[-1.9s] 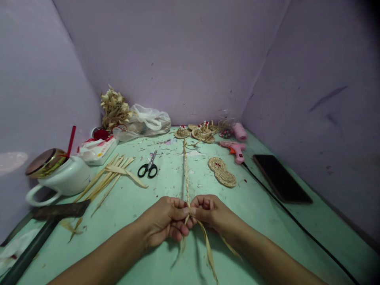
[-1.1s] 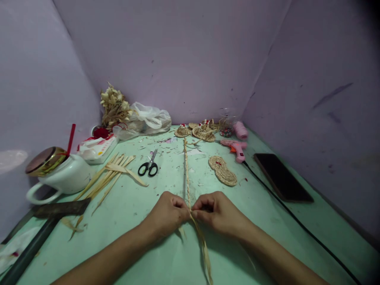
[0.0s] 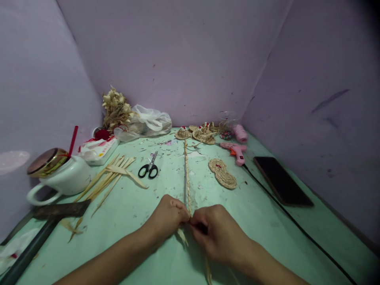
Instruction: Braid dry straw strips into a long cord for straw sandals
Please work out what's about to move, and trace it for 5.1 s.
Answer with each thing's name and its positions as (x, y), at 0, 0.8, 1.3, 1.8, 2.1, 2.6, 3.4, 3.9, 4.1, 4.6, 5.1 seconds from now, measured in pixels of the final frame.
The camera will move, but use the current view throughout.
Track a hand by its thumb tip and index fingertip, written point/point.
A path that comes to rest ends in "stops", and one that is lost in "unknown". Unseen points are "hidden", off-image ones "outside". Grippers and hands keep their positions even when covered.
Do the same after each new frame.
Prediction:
wide dry straw strip: (128, 173) (128, 173) (128, 173) (125, 174) (134, 181) (148, 196) (161, 232) (158, 237) (168, 237) (174, 246) (181, 249)
left hand: (185, 219)/(187, 224) (191, 218)/(189, 223) (171, 219)/(167, 227) (123, 169)/(122, 174) (131, 180)/(138, 178) (155, 186)/(159, 189) (175, 194)/(173, 197) (183, 210)/(178, 209) (185, 212)/(182, 205) (187, 210)/(184, 214) (184, 210)/(185, 211)
right hand: (194, 229)/(195, 238) (190, 211)/(192, 215) (186, 216)/(191, 219) (183, 216)/(191, 221) (183, 215)/(192, 221) (186, 215)/(191, 220) (187, 214)/(191, 219) (187, 212)/(187, 215) (186, 212)/(184, 217) (189, 213)/(185, 218) (189, 214)/(183, 217)

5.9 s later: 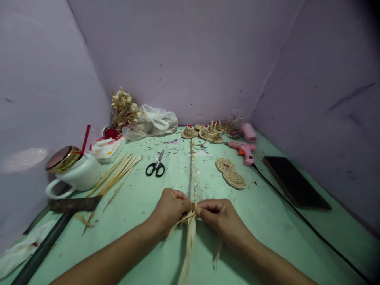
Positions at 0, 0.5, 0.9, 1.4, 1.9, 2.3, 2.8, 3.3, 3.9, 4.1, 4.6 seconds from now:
wide dry straw strip: (189, 247) (190, 248) (178, 205) (169, 240) (159, 239) (155, 238) (178, 242) (201, 245) (201, 241) (208, 242) (210, 244)
thin split straw sliver: hidden hidden (154, 182) (134, 142) (137, 149) stops
left hand: (191, 208)/(192, 210) (189, 208)/(189, 214) (148, 168)/(147, 171) (134, 155)/(128, 145) (194, 214)/(190, 218) (184, 219)/(188, 226) (191, 209)/(187, 220) (204, 209)/(193, 218) (200, 209)/(186, 217) (198, 213)/(190, 218) (198, 214)/(192, 219)
right hand: (195, 210)/(189, 213) (197, 212)/(195, 220) (197, 209)/(197, 219) (196, 211)/(194, 218) (196, 212)/(191, 215) (195, 211)/(192, 218) (194, 211)/(190, 217) (194, 209)/(190, 213) (194, 215)/(190, 216) (195, 215)/(193, 215) (196, 218)/(196, 215)

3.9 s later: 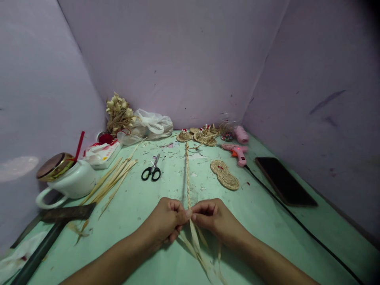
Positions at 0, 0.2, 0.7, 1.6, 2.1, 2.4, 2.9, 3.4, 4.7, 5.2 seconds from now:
wide dry straw strip: (197, 244) (203, 245) (205, 246) hidden hidden hidden hidden hidden hidden hidden
left hand: (195, 211)/(182, 221) (193, 216)/(185, 222) (194, 217)/(187, 223) (189, 225)/(190, 233) (194, 221)/(191, 226) (194, 223)/(192, 227) (194, 221)/(191, 226) (184, 223)/(187, 233) (187, 225)/(185, 231) (187, 225)/(183, 232)
right hand: (189, 218)/(186, 219) (191, 218)/(189, 218) (192, 221)/(192, 219) (195, 238)/(195, 247) (197, 237)/(199, 230) (200, 243)/(198, 233) (200, 245)/(198, 231) (183, 219)/(190, 225) (187, 228)/(189, 224) (192, 224)/(193, 226)

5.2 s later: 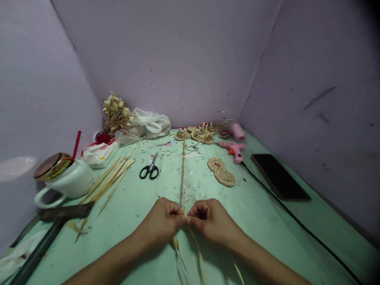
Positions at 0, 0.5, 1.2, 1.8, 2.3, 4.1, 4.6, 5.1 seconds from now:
braided straw cord: (185, 184) (185, 184) (185, 185) (185, 185) (185, 185) (190, 171) (194, 164) (161, 151)
left hand: (184, 221)/(180, 227) (181, 224)/(183, 230) (184, 223)/(180, 229) (187, 264)/(190, 255) (190, 222)/(189, 229) unknown
right hand: (189, 220)/(190, 222) (189, 239)/(188, 249) (186, 221)/(190, 224) (183, 220)/(190, 221) (181, 222)/(189, 220) (182, 143)/(184, 142) (182, 138)/(184, 134) (178, 144)/(178, 136)

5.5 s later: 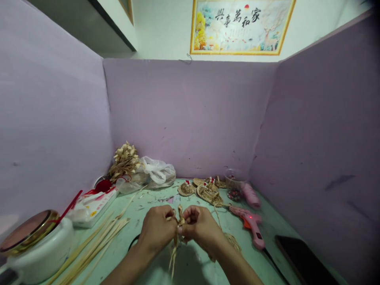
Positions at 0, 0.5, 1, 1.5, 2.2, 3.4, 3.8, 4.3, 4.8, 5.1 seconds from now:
braided straw cord: (180, 222) (179, 222) (173, 223) (172, 226) (179, 225) (175, 231) (173, 242) (179, 226) (183, 246) (180, 237)
left hand: (172, 218)/(175, 222) (188, 226)/(185, 232) (186, 229)/(180, 228) (180, 225)/(174, 230) (179, 218)/(177, 224) (179, 220)/(175, 233) (176, 234)/(175, 239) (167, 227)/(167, 233) (172, 219)/(160, 228) (155, 198)/(145, 206)
right hand: (175, 230)/(184, 219) (180, 230)/(181, 204) (182, 228)/(177, 227) (185, 233)/(182, 231) (182, 222)/(180, 222) (180, 222)/(180, 227) (181, 237)/(179, 234) (206, 210)/(206, 208) (203, 222)/(189, 209) (188, 243)/(187, 248)

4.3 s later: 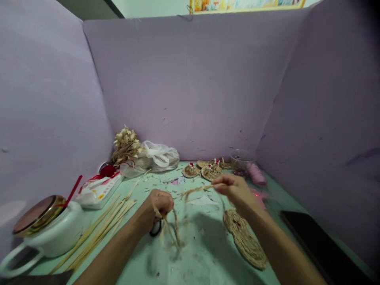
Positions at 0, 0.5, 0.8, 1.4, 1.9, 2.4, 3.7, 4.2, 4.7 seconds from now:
braided straw cord: (185, 206) (190, 223) (186, 215) (193, 188) (196, 194) (186, 205) (192, 203) (201, 198) (195, 189)
left hand: (172, 207)/(173, 213) (177, 199)/(166, 208) (159, 180)/(149, 188) (176, 193)/(181, 188) (179, 210)/(188, 205) (185, 200)/(184, 210) (188, 204)/(193, 194) (202, 197)/(202, 197) (198, 188)/(194, 192)
right hand: (212, 190)/(213, 188) (209, 201)/(194, 189) (194, 220)/(193, 224) (198, 192)/(192, 193) (197, 188)/(198, 193) (185, 210)/(188, 201) (195, 204)/(198, 206) (202, 198)/(203, 201) (197, 185)/(198, 186)

